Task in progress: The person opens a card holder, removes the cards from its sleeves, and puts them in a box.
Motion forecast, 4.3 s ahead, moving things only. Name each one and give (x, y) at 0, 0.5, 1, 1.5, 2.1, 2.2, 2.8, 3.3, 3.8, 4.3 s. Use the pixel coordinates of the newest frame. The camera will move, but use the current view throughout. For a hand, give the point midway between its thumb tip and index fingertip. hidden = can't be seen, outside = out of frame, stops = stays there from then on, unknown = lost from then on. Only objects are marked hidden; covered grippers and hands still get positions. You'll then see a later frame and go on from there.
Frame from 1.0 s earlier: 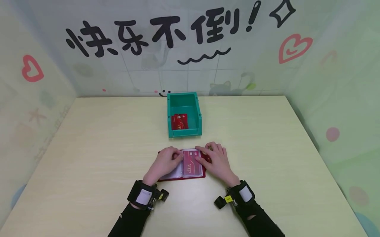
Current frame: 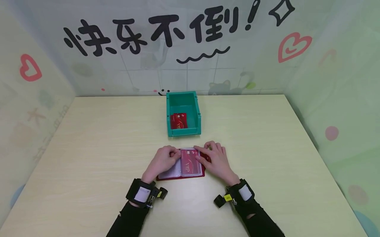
red VIP card: (190, 162) (190, 162) (191, 162) (191, 162) (190, 162) (190, 162) (188, 163) (174, 161) (173, 134) (180, 115)
left hand: (178, 153) (179, 155) (182, 156) (181, 159) (182, 157) (182, 157) (180, 159) (170, 149) (172, 125) (178, 107)

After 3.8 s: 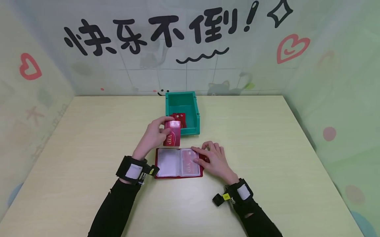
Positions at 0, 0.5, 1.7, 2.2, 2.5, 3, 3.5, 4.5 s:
red VIP card: (172, 134) (180, 115) hidden hidden hidden (176, 122) stops
left hand: (171, 125) (177, 107) (183, 114) (182, 112) (185, 123) (182, 147) (178, 142) (179, 151)

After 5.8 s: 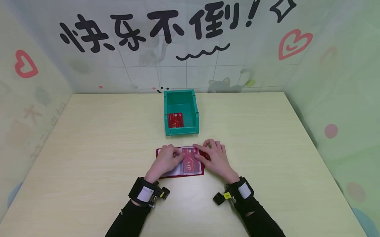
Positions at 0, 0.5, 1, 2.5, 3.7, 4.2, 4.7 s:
red VIP card: (191, 161) (190, 161) (190, 161) (172, 155) (181, 114) (183, 118) hidden
left hand: (182, 155) (183, 156) (182, 155) (170, 143) (179, 104) (176, 113) (179, 119)

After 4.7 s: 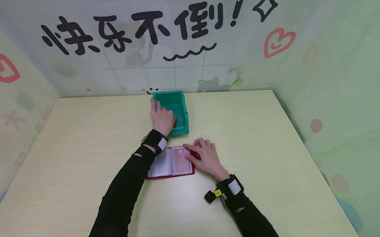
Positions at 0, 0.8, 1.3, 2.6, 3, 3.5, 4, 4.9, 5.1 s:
left hand: (169, 119) (171, 114) (171, 146) (166, 150) (169, 153) (171, 151) (170, 151) (172, 154) (172, 154)

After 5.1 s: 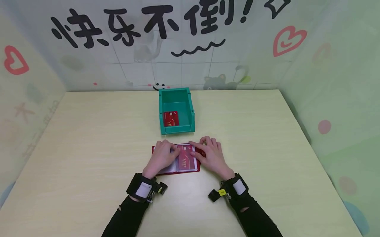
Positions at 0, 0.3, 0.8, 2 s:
red VIP card: (186, 158) (185, 157) (177, 157) (172, 115)
left hand: (177, 151) (177, 152) (171, 148) (167, 107)

